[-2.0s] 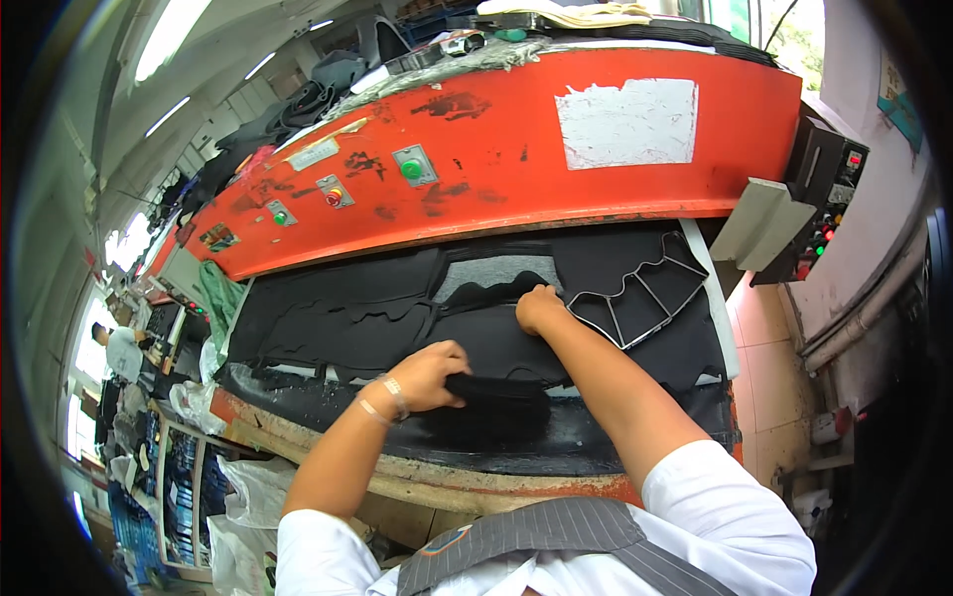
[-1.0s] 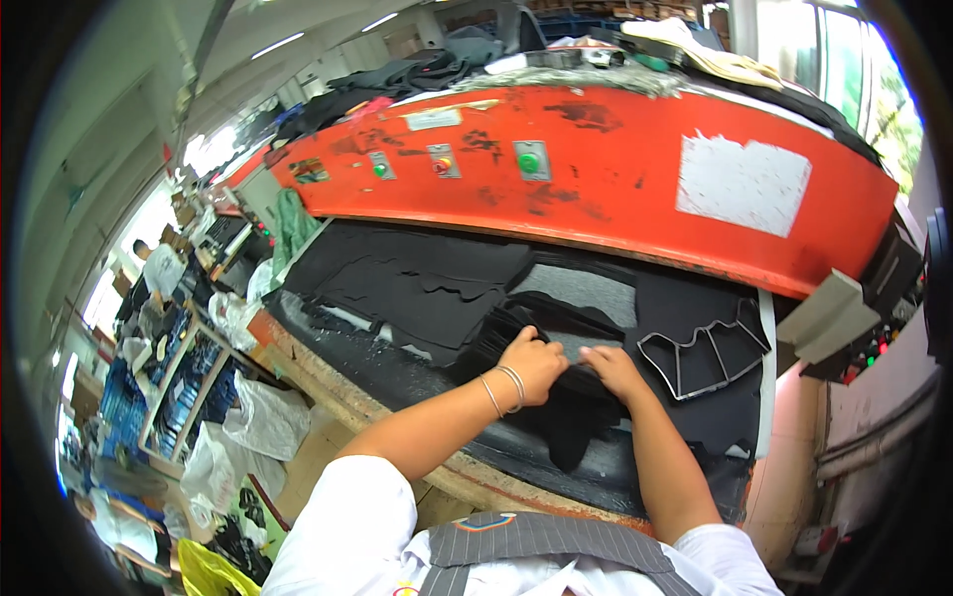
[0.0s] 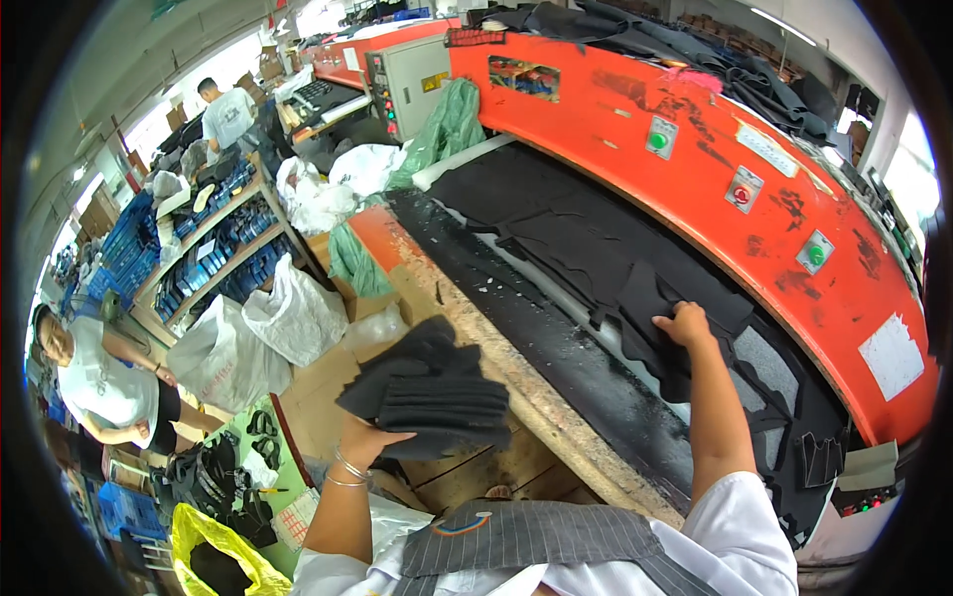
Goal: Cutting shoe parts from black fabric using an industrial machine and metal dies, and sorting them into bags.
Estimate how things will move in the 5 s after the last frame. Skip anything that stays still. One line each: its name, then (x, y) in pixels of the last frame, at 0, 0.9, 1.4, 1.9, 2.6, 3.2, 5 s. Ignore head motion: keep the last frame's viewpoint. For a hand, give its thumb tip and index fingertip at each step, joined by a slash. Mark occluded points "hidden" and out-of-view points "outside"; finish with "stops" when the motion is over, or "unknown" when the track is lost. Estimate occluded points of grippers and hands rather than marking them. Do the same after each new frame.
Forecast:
stack of cut black fabric pieces: (427, 393) (447, 441) (475, 466) (532, 468) (405, 491) (348, 526) (354, 517)
left hand: (415, 434)/(393, 385) (424, 473)/(431, 447) (461, 504)/(467, 473) (497, 514)/(518, 482) (375, 547)/(377, 512) (333, 549)/(347, 532) (342, 537)/(353, 525)
right hand: (657, 321)/(678, 311) (708, 309)/(708, 307) (699, 339)/(701, 310) (557, 448)/(540, 424) (424, 487)/(403, 473) (398, 483)/(386, 455) (467, 326)/(477, 296)

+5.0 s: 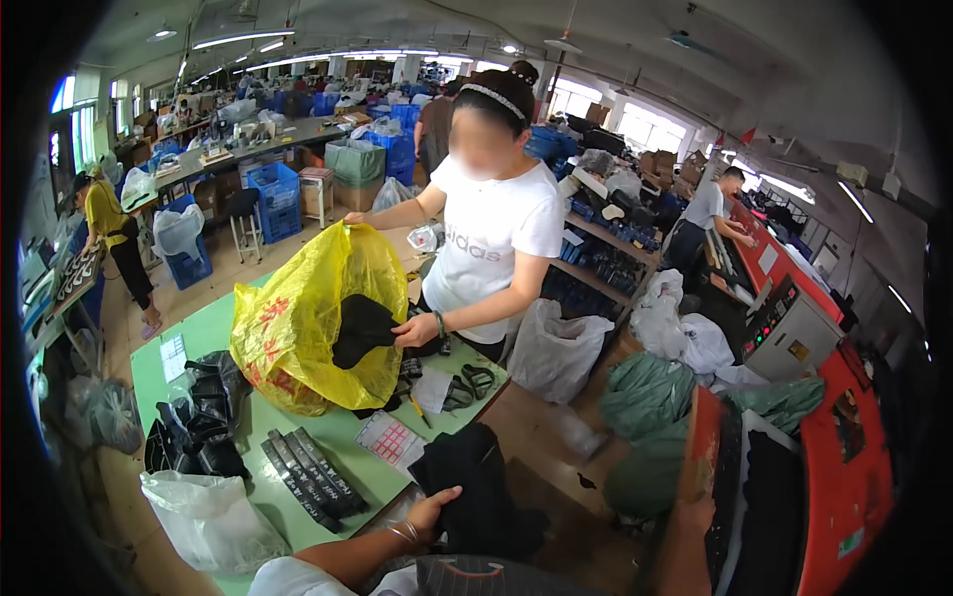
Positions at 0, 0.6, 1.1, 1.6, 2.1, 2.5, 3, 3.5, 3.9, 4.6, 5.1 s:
stack of cut black fabric pieces: (476, 492) (468, 489) (469, 491) (455, 493) (460, 495) (460, 404) (398, 303) (312, 317) (343, 313) hidden hidden
left hand: (457, 491)/(466, 493) (451, 483)/(462, 487) (449, 486)/(461, 491) (433, 491)/(446, 495) (442, 490)/(455, 496) (431, 390)/(451, 393) (356, 285)/(374, 288) (286, 306)/(291, 311) (326, 311)/(319, 314) (475, 418)/(475, 415) (703, 540)/(700, 534)
right hand: (682, 502)/(705, 495) (686, 500)/(710, 488) (684, 502)/(710, 491) (682, 507)/(706, 499) (681, 504)/(705, 494) (687, 501)/(713, 490) (683, 500)/(710, 490) (682, 494)/(705, 484) (681, 492)/(704, 483) (664, 501)/(688, 494) outside

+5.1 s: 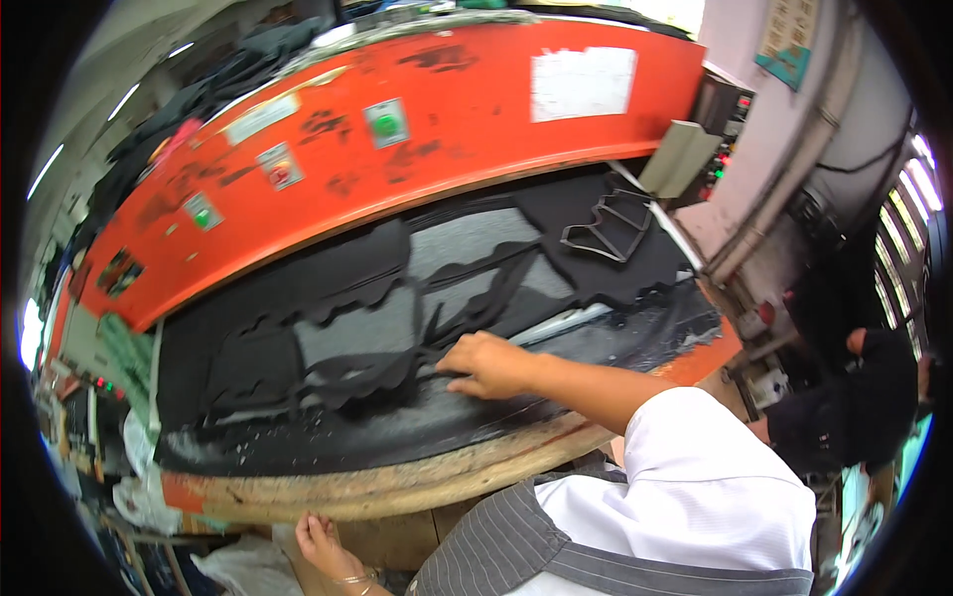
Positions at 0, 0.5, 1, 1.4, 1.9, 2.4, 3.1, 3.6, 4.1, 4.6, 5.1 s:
metal cutting die: (610, 226) (610, 226) (611, 223) (629, 233) (607, 246) (601, 241) (618, 238) (615, 235) (625, 243) stops
layered black fabric sheet with cutouts: (417, 295) (417, 295) (417, 295) (417, 295) (417, 295) (417, 295) (417, 295) (417, 295) (417, 295) (477, 305) (480, 294)
left hand: (311, 520)/(308, 514) (444, 357)/(448, 355) (552, 257)/(539, 260) (565, 254)/(561, 259) (559, 260)/(555, 270) (558, 259)/(556, 260) (590, 285)/(578, 282) (589, 283)/(577, 281) (597, 290)/(585, 287) (599, 292)/(589, 283) (596, 286)/(583, 277)
right hand: (453, 393)/(442, 370) (631, 258)/(631, 244) (642, 237)/(638, 217) (651, 259)/(656, 247) (649, 190)/(650, 204) (657, 214)/(650, 209) (671, 244)/(673, 235) (672, 247)/(672, 223) (679, 255)/(679, 231) (682, 262)/(678, 241) (675, 257)/(673, 239)

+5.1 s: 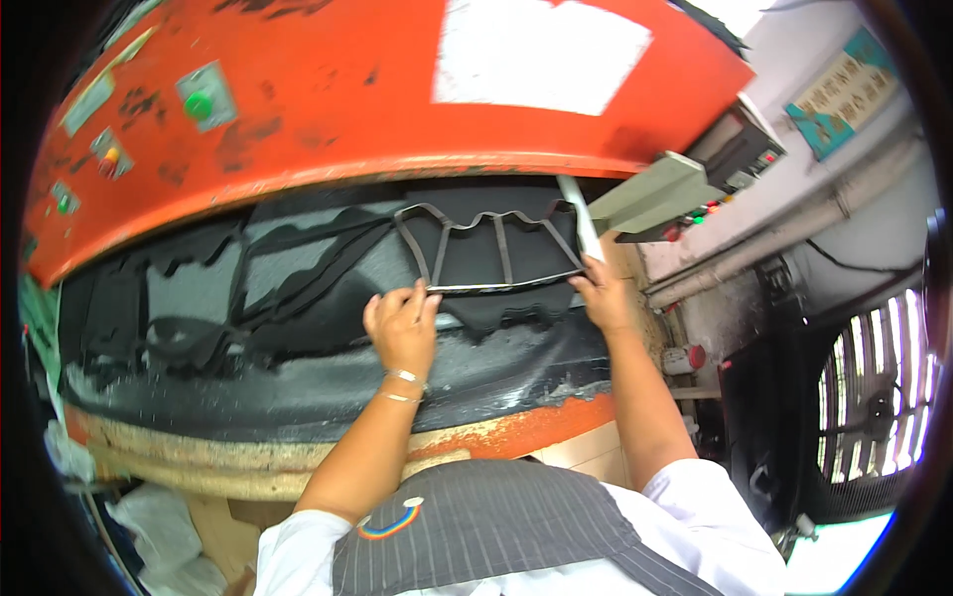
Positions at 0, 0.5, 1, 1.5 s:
layered black fabric sheet with cutouts: (335, 261) (284, 284) (284, 284) hidden
left hand: (432, 299)/(419, 284) (339, 309)/(305, 264) (54, 245)/(42, 258) (224, 336)/(228, 329)
right hand: (569, 279)/(576, 254) (577, 267)/(600, 232) (153, 209)/(167, 164) (297, 360)/(305, 322)

